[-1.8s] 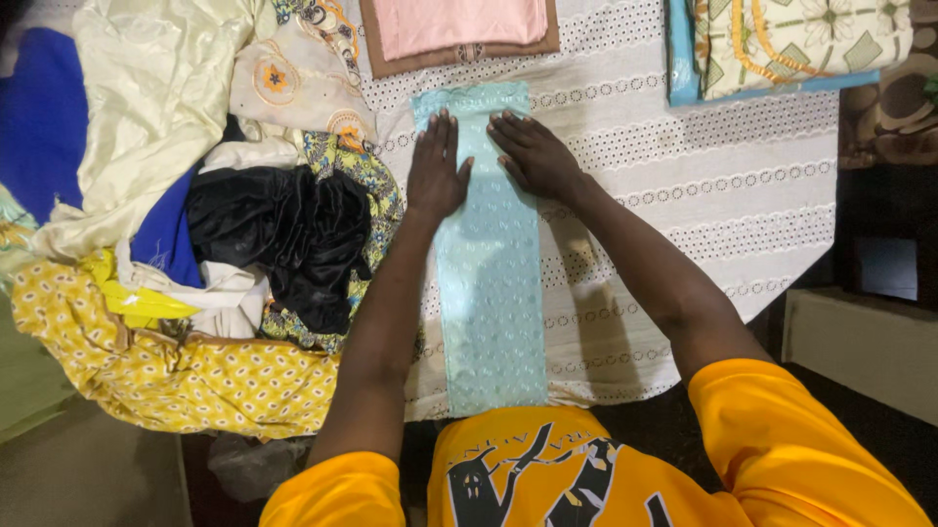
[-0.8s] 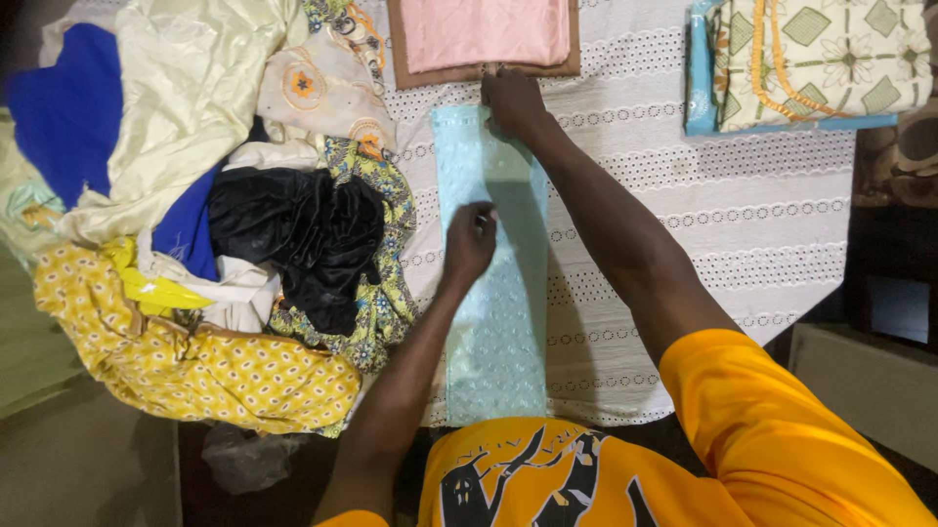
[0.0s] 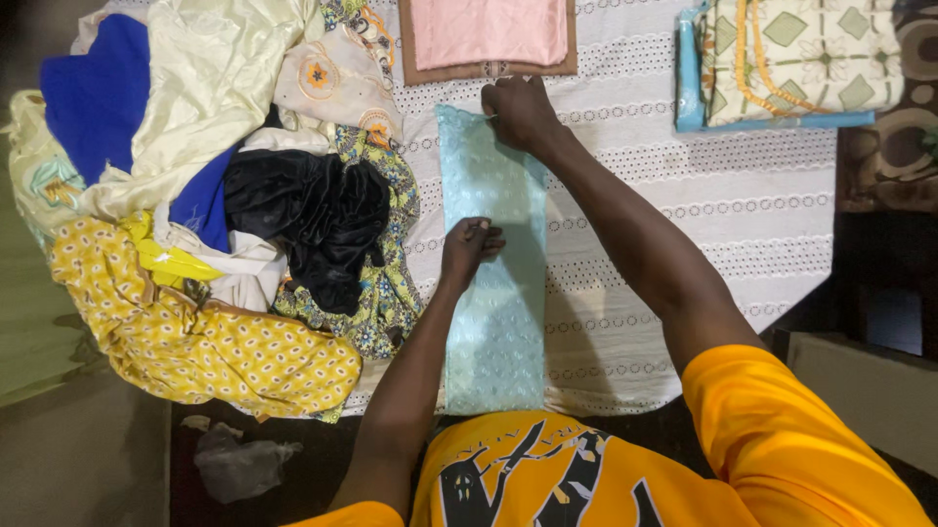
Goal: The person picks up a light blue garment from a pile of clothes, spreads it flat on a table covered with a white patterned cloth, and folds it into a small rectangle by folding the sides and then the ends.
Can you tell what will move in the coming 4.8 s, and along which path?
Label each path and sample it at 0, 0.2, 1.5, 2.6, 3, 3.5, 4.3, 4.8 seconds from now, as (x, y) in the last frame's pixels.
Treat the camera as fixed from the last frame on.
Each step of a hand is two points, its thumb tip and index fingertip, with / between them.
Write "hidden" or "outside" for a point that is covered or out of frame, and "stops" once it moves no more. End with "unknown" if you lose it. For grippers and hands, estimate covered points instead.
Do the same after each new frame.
light blue patterned garment: (495, 263) (498, 278) (494, 302) (495, 310) (496, 318) (494, 312) (497, 307) (495, 304)
left hand: (485, 224)/(489, 221) (487, 222)/(489, 219) (456, 236)/(446, 213) (454, 274)/(429, 248) (463, 267)/(427, 239) (486, 247)/(464, 212) (452, 241)/(446, 214) (446, 225)/(452, 203)
right hand: (493, 118)/(494, 112) (500, 152)/(499, 149) (530, 227)/(542, 221) (537, 255)/(553, 231) (528, 254)/(534, 233) (492, 250)/(507, 214) (534, 243)/(553, 210) (535, 224)/(540, 212)

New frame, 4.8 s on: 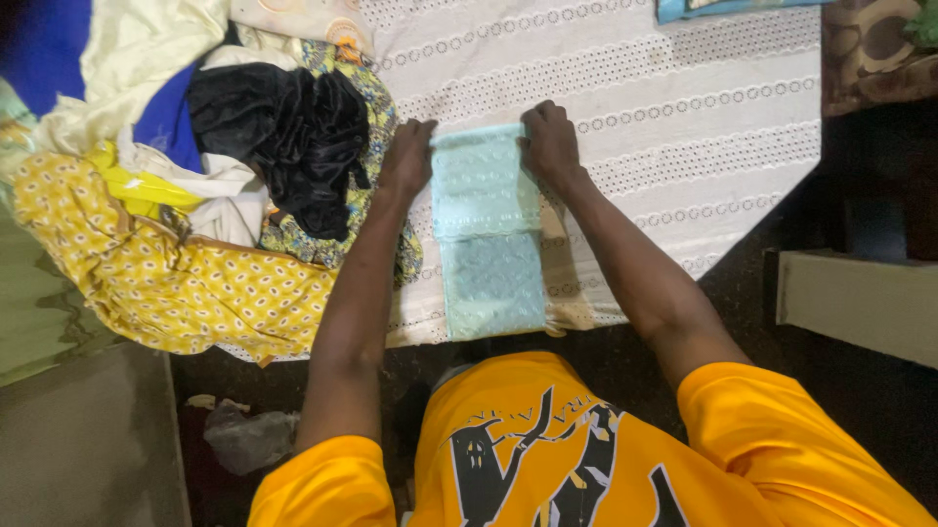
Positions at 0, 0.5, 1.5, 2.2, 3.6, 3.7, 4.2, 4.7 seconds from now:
light blue patterned garment: (488, 234) (487, 207) (480, 214) (487, 243) stops
left hand: (430, 148)/(435, 125) (415, 95)/(427, 87) (413, 108)/(412, 93) (457, 238)/(441, 216) (478, 166)/(442, 133) (473, 164)/(440, 134) (435, 202)/(420, 183) (443, 180)/(421, 177)
right hand: (521, 139)/(525, 126) (528, 76)/(533, 78) (532, 82)/(535, 61) (541, 235)/(528, 221) (485, 172)/(513, 131) (487, 171)/(518, 130) (537, 185)/(548, 162) (518, 181)/(538, 185)

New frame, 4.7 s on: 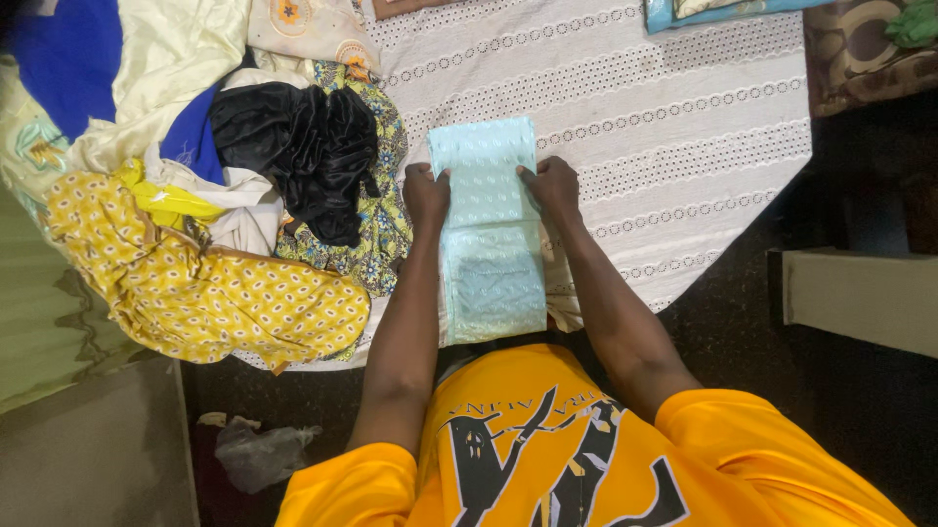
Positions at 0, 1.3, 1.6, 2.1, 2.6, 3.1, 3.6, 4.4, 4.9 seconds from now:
light blue patterned garment: (490, 231) (468, 154) (467, 167) (478, 172) (484, 170) (477, 173) (473, 159) (477, 155) (473, 187)
left hand: (447, 172)/(426, 170) (411, 35)/(404, 26) (402, 75)/(382, 63) (428, 195)/(414, 184) (457, 270)/(447, 261) (468, 309)/(463, 289) (453, 290)/(446, 289) (446, 301)/(441, 305) (442, 254)/(438, 251)
right hand: (520, 169)/(539, 173) (484, 26)/(493, 20) (505, 57)/(509, 42) (540, 172)/(542, 162) (535, 250)/(540, 247) (535, 282)/(535, 283) (532, 269)/(531, 269) (550, 253)/(547, 245) (504, 192)/(500, 185)

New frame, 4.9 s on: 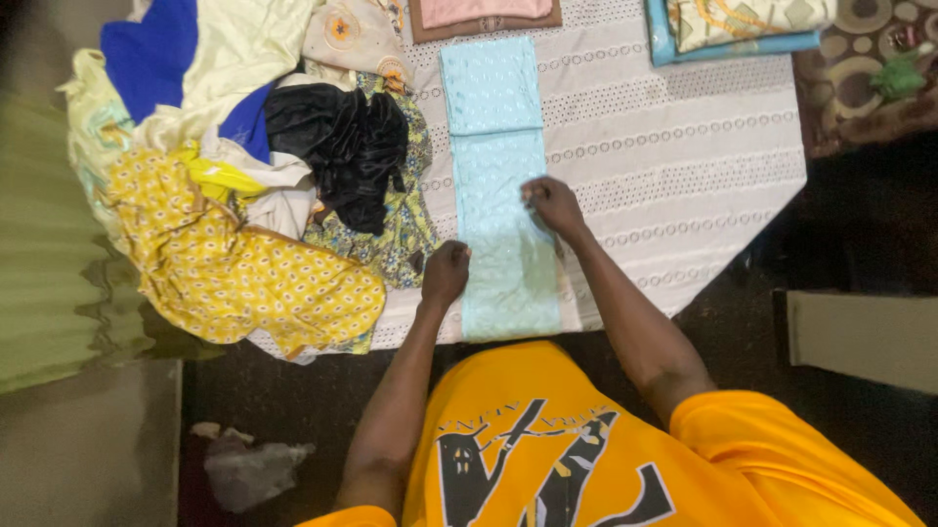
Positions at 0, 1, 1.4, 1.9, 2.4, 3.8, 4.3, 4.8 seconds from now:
light blue patterned garment: (500, 190) (498, 200) (505, 199) (507, 250) (504, 257) (503, 257) (503, 264) (509, 258)
left hand: (468, 250)/(464, 248) (484, 197)/(477, 191) (485, 190)/(483, 193) (447, 166)/(472, 170) (460, 174)/(456, 173) (484, 209)/(470, 175) (467, 231)/(446, 202) (482, 177)/(480, 153)
right hand: (529, 195)/(525, 190) (479, 69)/(472, 63) (502, 78)/(503, 68) (517, 224)/(516, 217) (514, 242)/(512, 239) (507, 188)/(531, 152) (533, 194)/(546, 167) (539, 234)/(542, 222)

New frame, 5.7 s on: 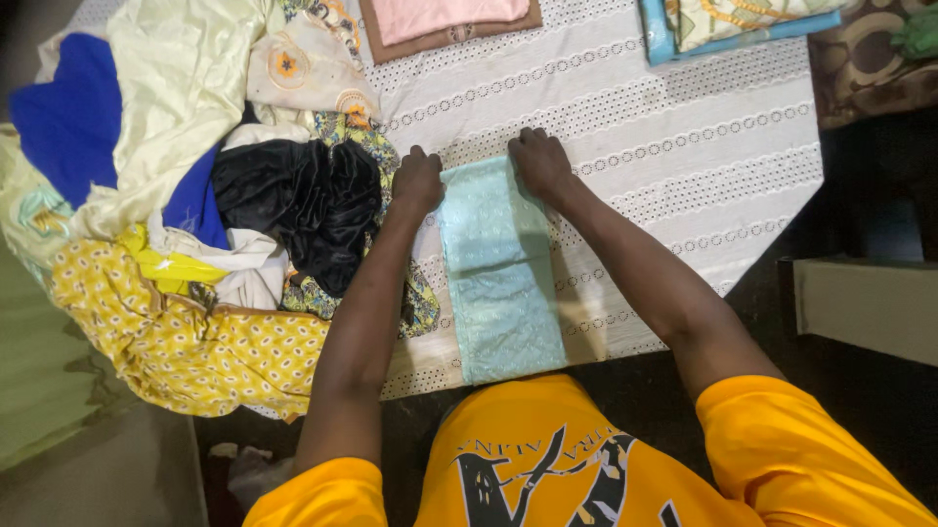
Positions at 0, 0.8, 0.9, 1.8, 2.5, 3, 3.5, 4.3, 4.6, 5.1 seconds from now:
light blue patterned garment: (495, 268) (486, 219) (484, 222) (498, 288) (496, 288) (493, 278) stops
left hand: (444, 186)/(437, 170) (414, 64)/(411, 57) (413, 71)/(410, 63) (450, 284)/(453, 275) (468, 226)/(456, 200) (482, 215)/(458, 183) (471, 221)/(435, 190) (489, 228)/(481, 195) (490, 205)/(484, 168) (471, 217)/(479, 191)
right hand: (523, 168)/(518, 155) (514, 61)/(522, 53) (512, 65)/(522, 55) (542, 274)/(538, 264) (500, 235)/(512, 201) (484, 215)/(498, 177) (510, 217)/(540, 179) (536, 250)/(550, 219) (539, 248)/(546, 223) (544, 245)/(551, 220)

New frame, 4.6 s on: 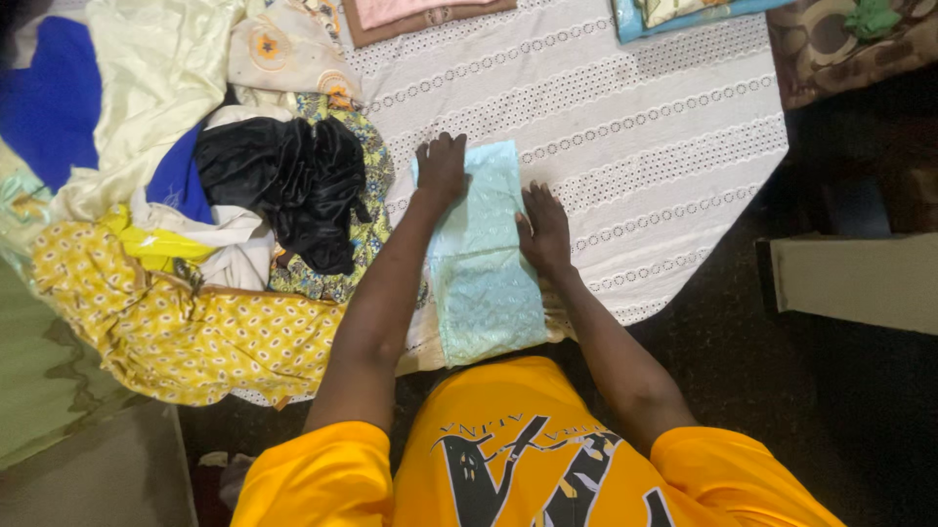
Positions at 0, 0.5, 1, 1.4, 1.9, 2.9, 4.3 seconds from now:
light blue patterned garment: (482, 253) (479, 253) (463, 222) (458, 194) (460, 175) (448, 151) (464, 206)
left hand: (470, 178)/(463, 141) (452, 190)/(459, 165) (430, 110)/(434, 82) (439, 110)/(424, 65) (423, 219)/(402, 206) (434, 270)/(436, 274) (442, 268)/(439, 266)
right hand: (518, 216)/(524, 191) (523, 213)/(529, 188) (523, 201)/(527, 179) (521, 203)/(525, 183) (523, 216)/(532, 199) (518, 254)/(522, 256) (484, 197)/(489, 188)

